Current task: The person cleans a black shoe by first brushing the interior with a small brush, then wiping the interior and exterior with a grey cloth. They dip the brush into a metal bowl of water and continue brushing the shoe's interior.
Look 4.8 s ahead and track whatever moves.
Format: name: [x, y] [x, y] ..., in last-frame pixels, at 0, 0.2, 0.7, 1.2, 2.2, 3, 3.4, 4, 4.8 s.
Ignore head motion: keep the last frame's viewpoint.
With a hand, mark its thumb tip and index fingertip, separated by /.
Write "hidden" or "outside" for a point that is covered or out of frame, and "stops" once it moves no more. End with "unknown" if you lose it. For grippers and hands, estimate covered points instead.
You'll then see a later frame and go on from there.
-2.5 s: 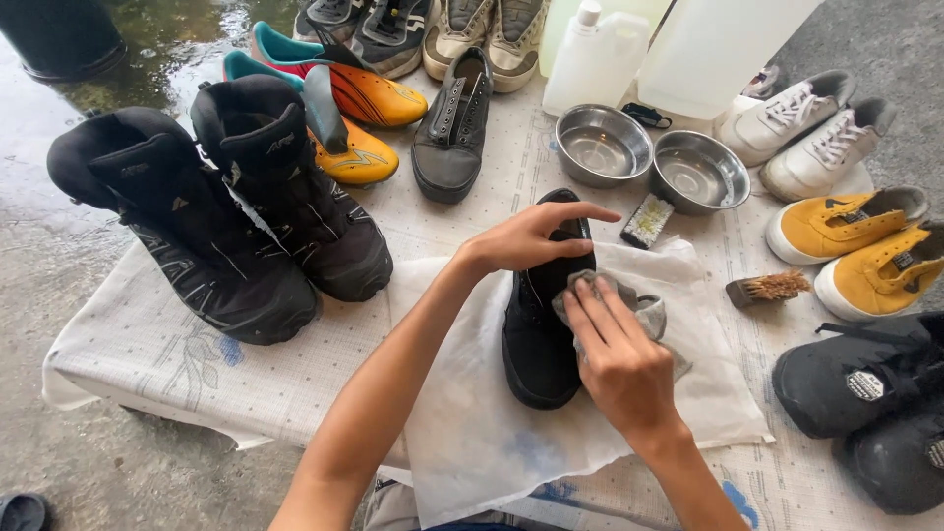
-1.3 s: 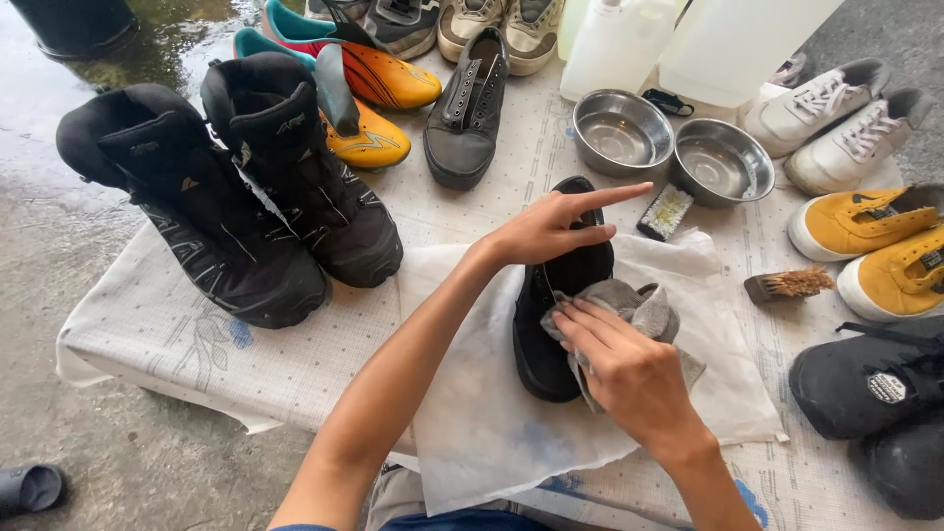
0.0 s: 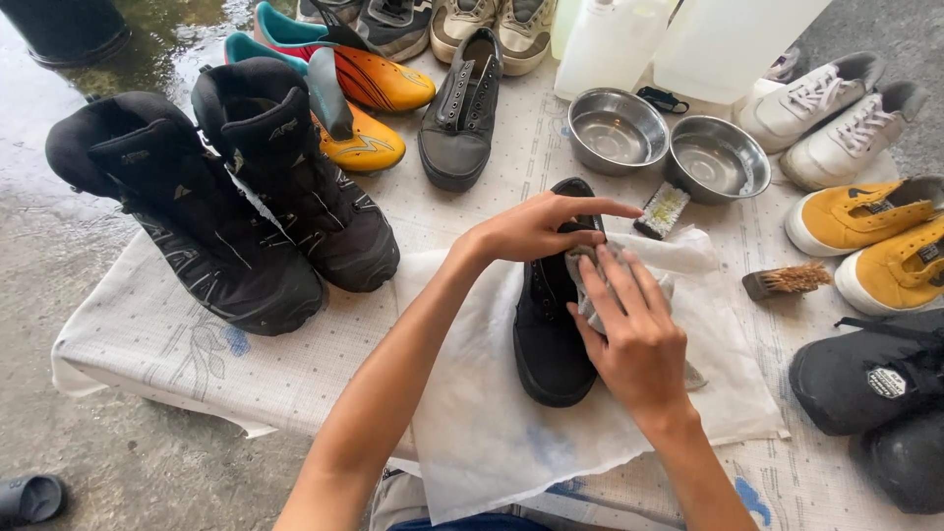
grey cloth: [627, 302] [641, 317] [644, 319] [625, 302] [630, 305] [616, 306] [627, 331] [635, 292] [632, 289]
left hand: [613, 239]/[647, 209] [611, 235]/[644, 212] [610, 235]/[644, 202] [584, 234]/[633, 198] [584, 235]/[640, 210] [611, 232]/[644, 212] [605, 215]/[636, 196] [608, 211]/[642, 189] [609, 211]/[643, 184]
right hand: [571, 298]/[582, 260] [604, 319]/[584, 300] [617, 310]/[581, 283] [578, 295]/[564, 267] [579, 299]/[565, 271] [619, 302]/[585, 277] [610, 314]/[595, 293] [617, 265]/[599, 248] [610, 292]/[605, 265]

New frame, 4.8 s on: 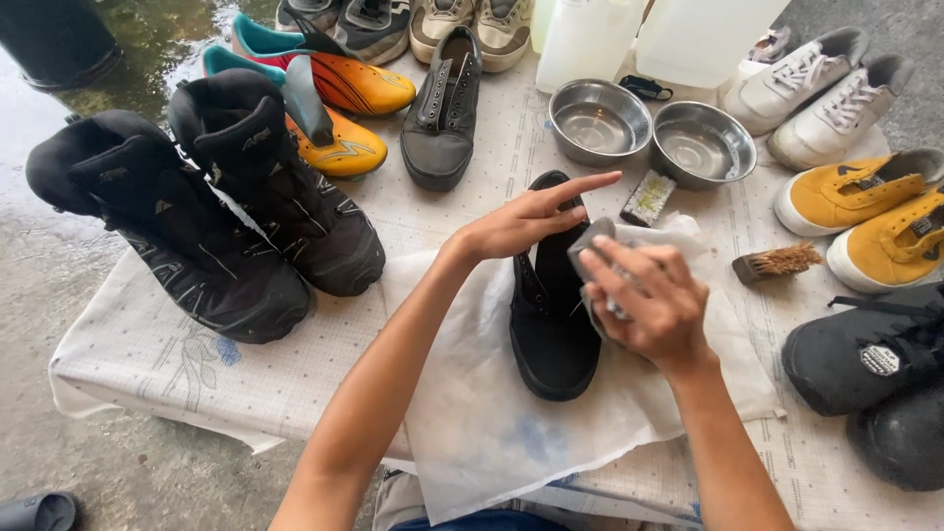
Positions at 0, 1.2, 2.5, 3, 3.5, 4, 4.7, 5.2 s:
grey cloth: [612, 280] [622, 285] [610, 285] [615, 285] [611, 288] [639, 289] [615, 315] [607, 318]
left hand: [587, 204]/[620, 175] [585, 211]/[616, 181] [585, 213]/[616, 181] [581, 209]/[613, 182] [581, 206]/[612, 177] [585, 212]/[617, 185] [587, 209]/[619, 184] [578, 214]/[608, 190]
right hand: [591, 284]/[585, 258] [598, 275]/[598, 242] [588, 259]/[581, 240] [589, 258]/[579, 240] [583, 265]/[578, 240] [622, 254]/[628, 235] [604, 288]/[580, 278] [583, 331]/[566, 313]

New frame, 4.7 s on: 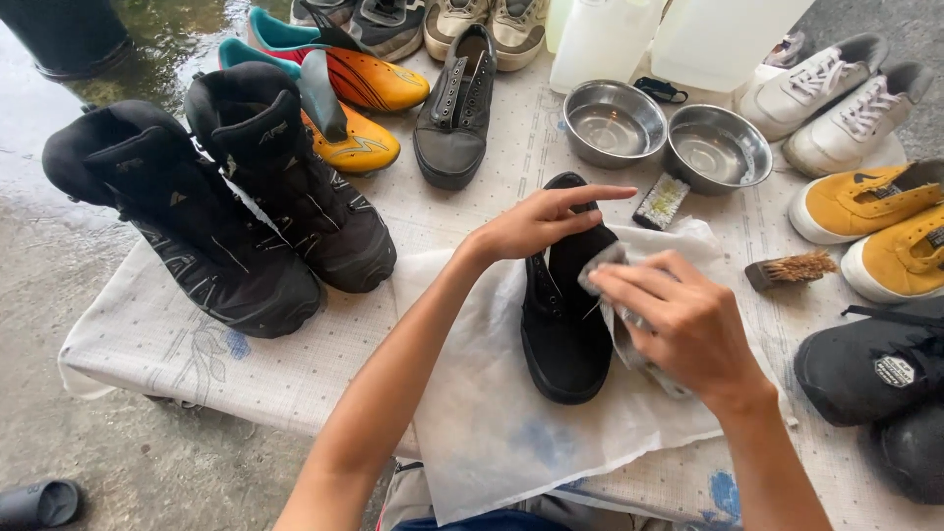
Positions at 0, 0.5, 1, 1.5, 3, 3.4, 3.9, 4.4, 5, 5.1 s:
black canvas sneaker: [565, 292] [562, 295] [571, 294] [575, 302] [533, 286] [517, 286] [530, 288] stops
grey cloth: [631, 317] [622, 320] [638, 298] [640, 299] [640, 329] [577, 333] [600, 308] [601, 312] [598, 322] [597, 319]
left hand: [603, 209]/[637, 184] [593, 213]/[625, 190] [598, 255]/[631, 175] [620, 213]/[642, 166] [588, 243]/[629, 222] [577, 231]/[610, 221] [587, 231]/[627, 228] [608, 191]/[635, 203] [560, 131]/[619, 193] [556, 132]/[615, 194]
right hand: [621, 290]/[596, 279] [596, 332]/[580, 314] [618, 265]/[619, 220] [593, 271]/[606, 218] [686, 307]/[681, 283] [588, 292]/[585, 272] [532, 312]/[524, 309] [545, 282]/[527, 270] [533, 297]/[513, 284] [524, 288]/[512, 275]

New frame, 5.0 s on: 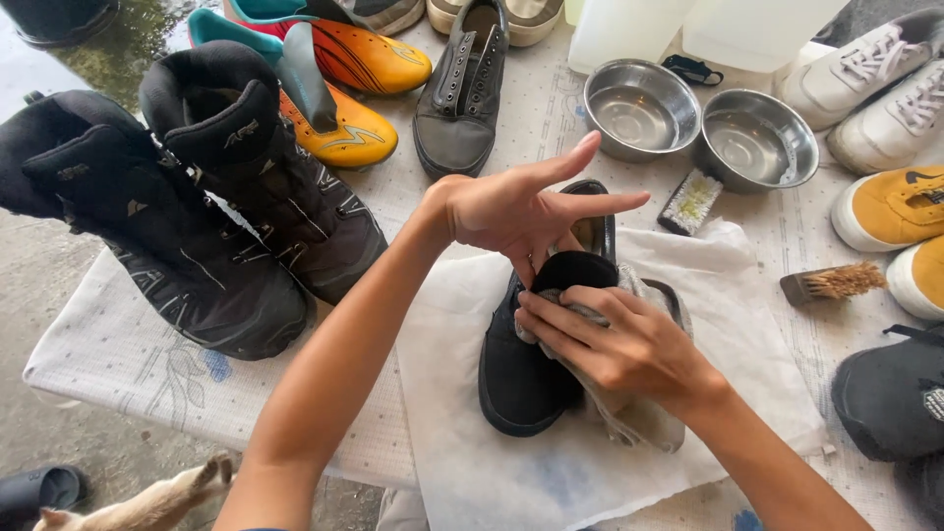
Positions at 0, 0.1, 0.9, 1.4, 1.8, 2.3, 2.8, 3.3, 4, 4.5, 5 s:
black canvas sneaker: [540, 313] [540, 312] [542, 311] [540, 311] [551, 312] [555, 311] [558, 306] [554, 303] [560, 305] [548, 305] [550, 307]
grey cloth: [622, 361] [621, 358] [619, 364] [612, 367] [629, 345] [638, 349] [637, 360] stops
left hand: [588, 142]/[650, 205] [584, 142]/[646, 206] [564, 117]/[647, 190] [554, 112]/[638, 176] [555, 118]/[636, 175] [576, 138]/[637, 173] [564, 268]/[639, 164] [556, 260]/[623, 173] [590, 279]/[642, 191] [589, 276]/[637, 197] [599, 237]/[624, 202]
right hand: [547, 327]/[525, 311] [537, 316]/[523, 301] [558, 293]/[533, 289] [560, 297]/[541, 289] [608, 235]/[612, 217] [631, 247]/[615, 236] [612, 284]/[588, 268] [605, 294]/[593, 278] [601, 323]/[583, 308] [599, 326]/[579, 318] [618, 316]/[607, 298]

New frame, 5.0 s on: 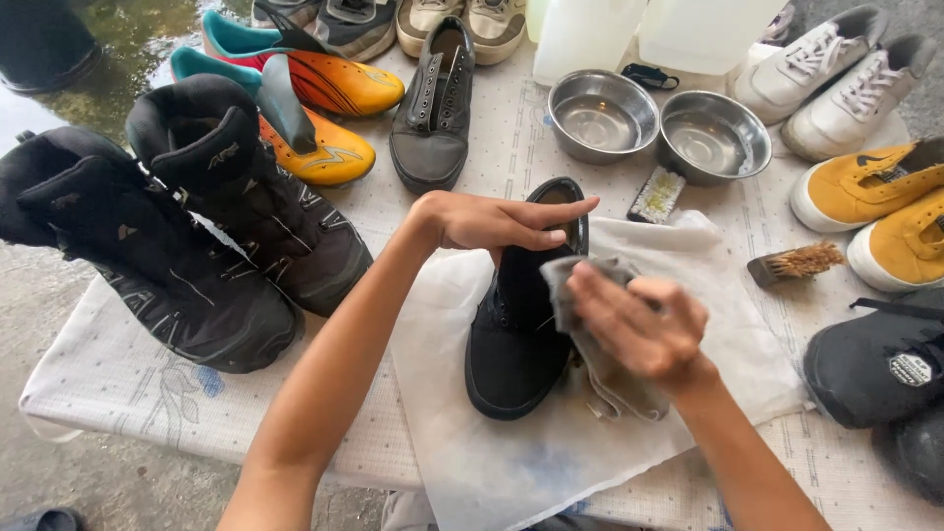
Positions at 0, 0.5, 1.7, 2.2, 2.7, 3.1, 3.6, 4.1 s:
grey cloth: [608, 342] [609, 335] [606, 357] [612, 362] [619, 362] [615, 366] [625, 368] [635, 341]
left hand: [564, 231]/[588, 199] [564, 236]/[592, 214] [548, 237]/[561, 245] [544, 239]/[584, 206] [543, 234]/[585, 192] [546, 249]/[593, 197] [541, 266]/[605, 201] [534, 281]/[617, 207]
right hand: [588, 304]/[576, 287] [607, 245]/[595, 229] [571, 288]/[548, 268] [551, 308]/[530, 290] [565, 296]/[544, 279] [552, 324]/[537, 297] [562, 300]/[549, 267] [637, 252]/[640, 231]

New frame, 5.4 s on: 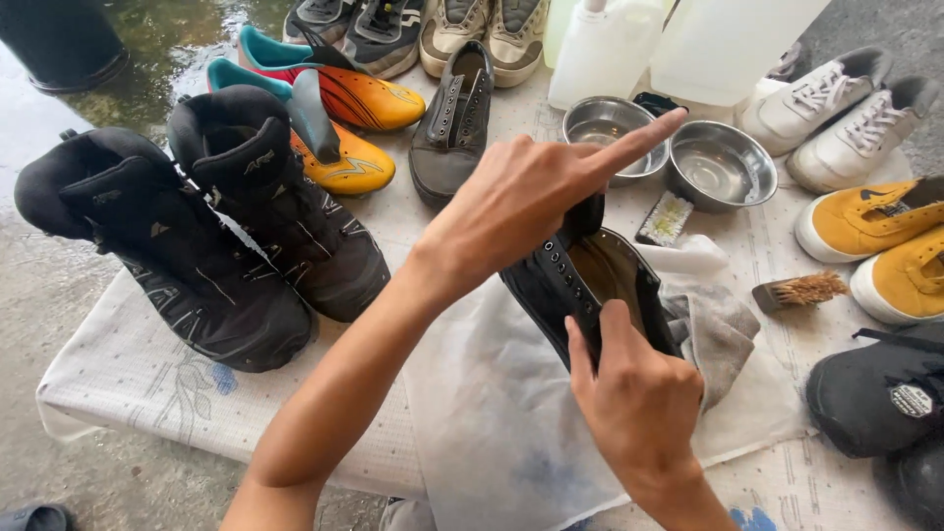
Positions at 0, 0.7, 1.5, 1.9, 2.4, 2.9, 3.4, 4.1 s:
black canvas sneaker: [583, 280] [560, 295] [533, 293] [559, 277] [540, 293] [533, 297] [530, 293] [538, 297]
grey cloth: [708, 336] [708, 336] [728, 363] [789, 423] [796, 428] stops
wooden brush with brown bristles: [798, 292] [798, 292] [798, 292] [798, 292] [798, 292] [784, 289] [709, 160] [610, 131]
left hand: [530, 165]/[671, 111] [562, 204]/[651, 146] [533, 202]/[598, 154] [554, 188]/[626, 136] [548, 222]/[594, 179] [532, 300]/[557, 247] [568, 247]/[549, 203] [581, 188]/[597, 165]
right hand: [572, 319]/[612, 345] [500, 383]/[540, 290] [781, 394]/[789, 351] [837, 468]/[803, 426] [770, 321]/[855, 276] [760, 311]/[816, 261] [716, 196]/[728, 135] [580, 146]/[630, 126]

